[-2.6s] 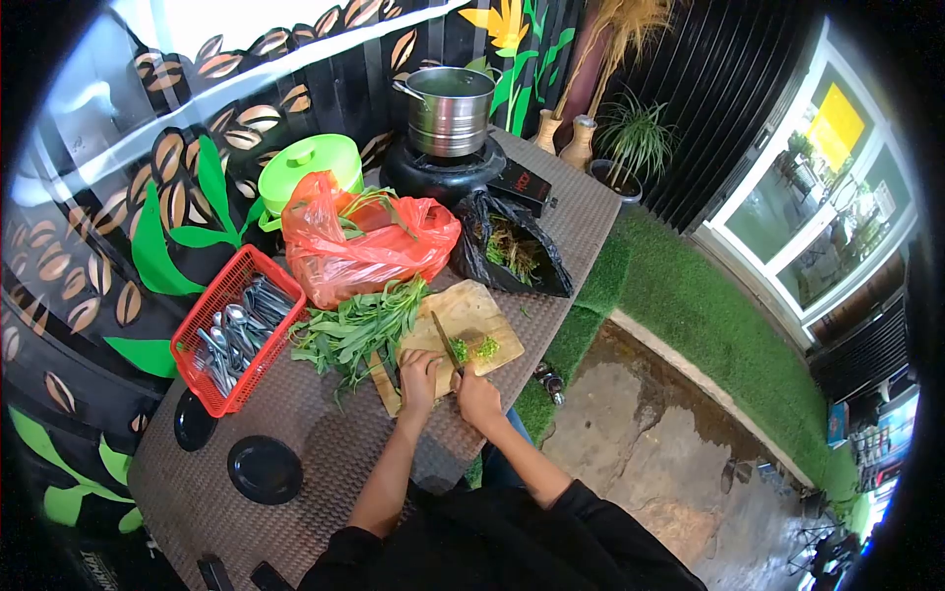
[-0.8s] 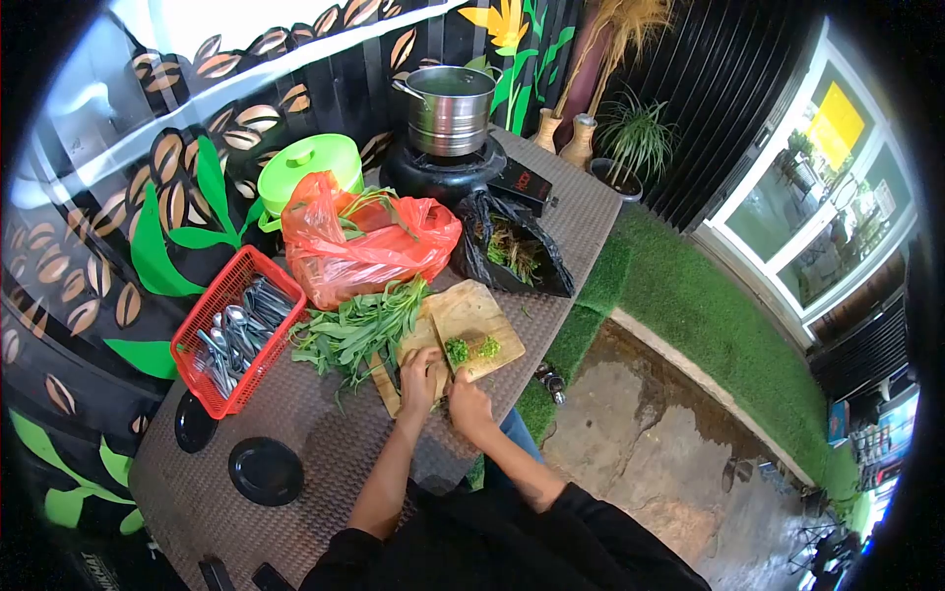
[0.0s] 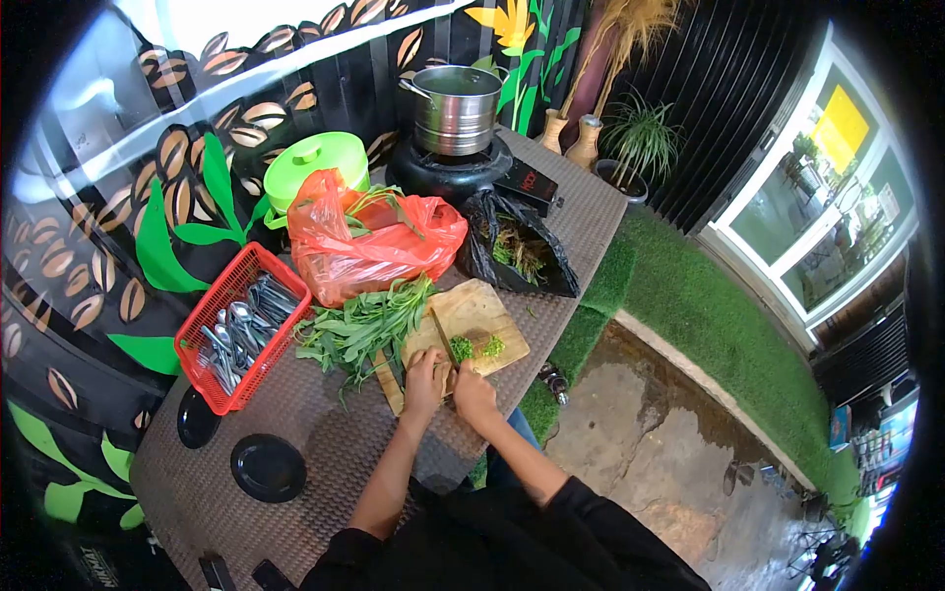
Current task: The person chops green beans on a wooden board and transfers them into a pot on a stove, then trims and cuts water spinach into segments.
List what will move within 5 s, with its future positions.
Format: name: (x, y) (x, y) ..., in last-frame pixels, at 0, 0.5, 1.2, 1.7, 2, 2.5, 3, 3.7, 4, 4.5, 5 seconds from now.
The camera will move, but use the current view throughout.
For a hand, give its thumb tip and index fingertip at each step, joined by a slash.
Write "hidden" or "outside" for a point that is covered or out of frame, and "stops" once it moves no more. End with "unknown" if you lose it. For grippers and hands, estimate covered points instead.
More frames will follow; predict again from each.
right hand: (453, 373)/(466, 369) (458, 370)/(471, 369) (461, 370)/(474, 369) (456, 388)/(468, 385) (455, 374)/(469, 373) (453, 383)/(466, 382) (452, 375)/(464, 372) (476, 379)/(487, 372) (460, 375)/(472, 371) (463, 376)/(475, 370) (457, 383)/(472, 382)

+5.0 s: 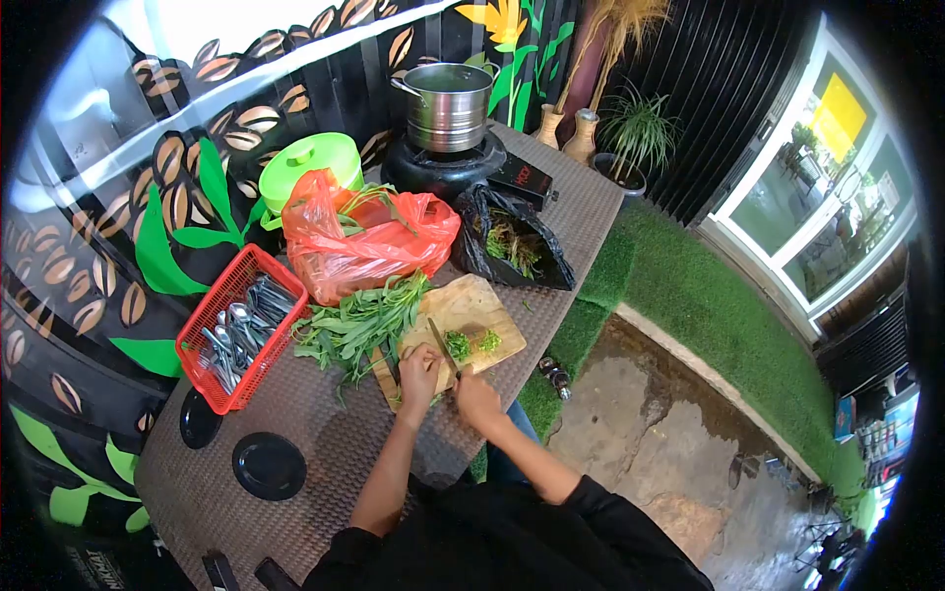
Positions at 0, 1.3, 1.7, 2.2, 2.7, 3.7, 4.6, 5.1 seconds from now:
kitchen knife with black handle: (444, 350) (510, 329) (480, 337) (465, 339) (469, 326) (480, 45) (471, 62) (467, 60)
pile of chopped green beans: (472, 344) (470, 344) (467, 345) (462, 340) (461, 328) (460, 50) (484, 65) (484, 65)
left hand: (438, 356)/(434, 352) (461, 356)/(449, 316) (463, 357)/(462, 330) (455, 346)/(453, 325) (459, 334)/(453, 314) (453, 59)/(445, 52) (439, 62)/(443, 51) (459, 76)/(460, 72)
right hand: (453, 377)/(468, 376) (516, 354)/(525, 352) (489, 362)/(496, 366) (479, 360)/(478, 371) (485, 350)/(486, 357) (483, 44)/(493, 58) (475, 64)/(486, 76) (473, 60)/(482, 72)

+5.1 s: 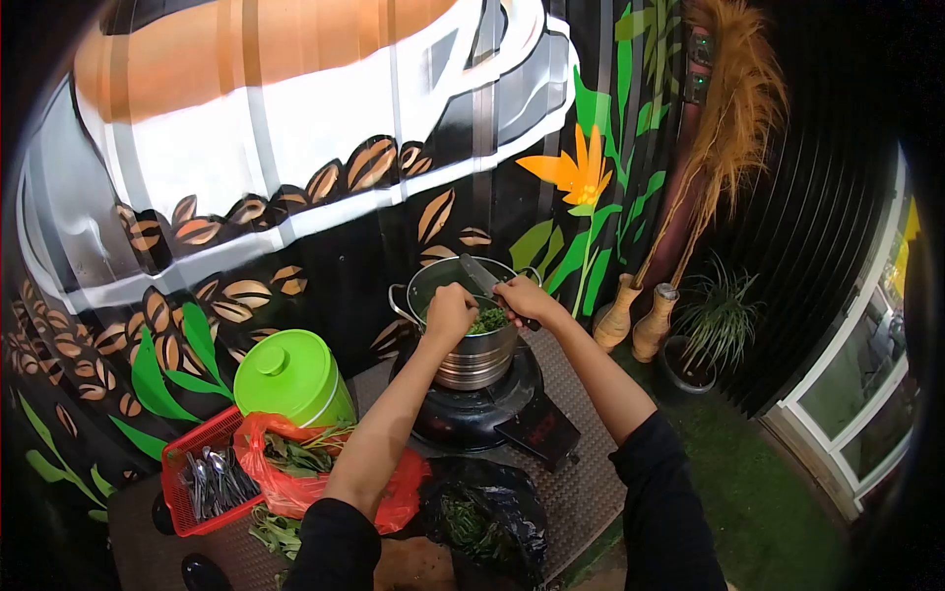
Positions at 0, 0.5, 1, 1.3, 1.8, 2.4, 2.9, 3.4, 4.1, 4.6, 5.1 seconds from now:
kitchen knife with black handle: (486, 281) (493, 285) (490, 283) (497, 288) (449, 473) outside outside outside outside outside outside
left hand: (471, 304)/(476, 296) (479, 311)/(483, 306) (467, 299)/(474, 299) (465, 299)/(474, 270) (390, 486)/(395, 468) outside outside (370, 588)/(377, 576) (369, 580)/(380, 572) (387, 590)/(393, 583) outside
right hand: (494, 282)/(503, 303) (499, 286)/(510, 306) (499, 289)/(510, 309) (505, 298)/(518, 315) (475, 505)/(476, 516) outside outside outside outside outside outside

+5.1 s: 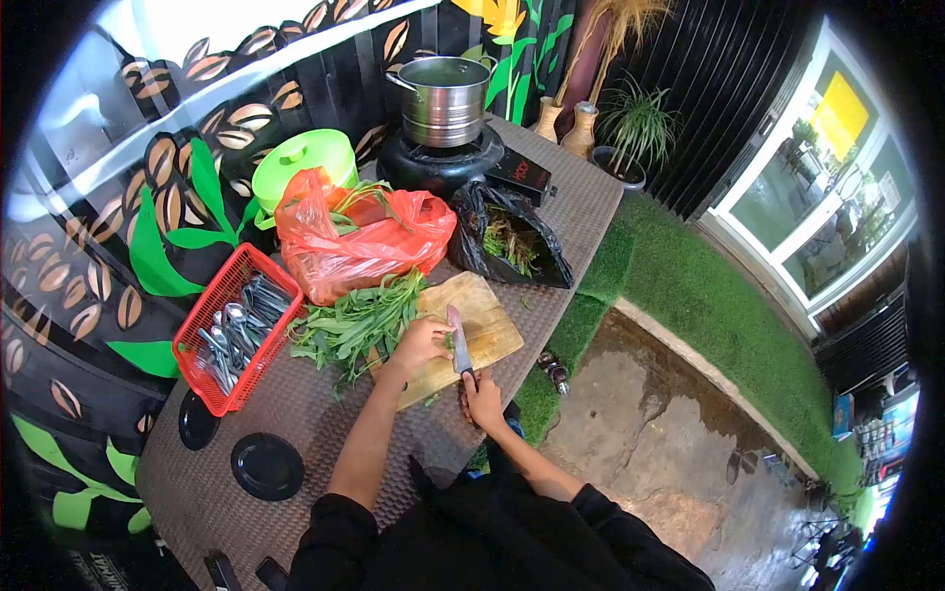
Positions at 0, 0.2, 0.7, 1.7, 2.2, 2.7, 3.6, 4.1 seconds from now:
kitchen knife with black handle: (461, 349) (459, 348) (467, 338) (468, 58) (464, 63) (470, 58) (472, 236) (495, 316)
left hand: (452, 350)/(456, 328) (446, 344)/(454, 330) (451, 326)/(455, 317) (445, 58)/(446, 56) (452, 73)/(455, 70) (455, 67)/(453, 60) (420, 281)/(419, 274) (404, 294)/(405, 291)
right hand: (465, 370)/(471, 376) (465, 371)/(472, 376) (478, 359)/(483, 365) (479, 63)/(488, 67) (479, 70)/(485, 75) (487, 68)/(492, 72) (491, 263)/(487, 270) (508, 344)/(504, 349)

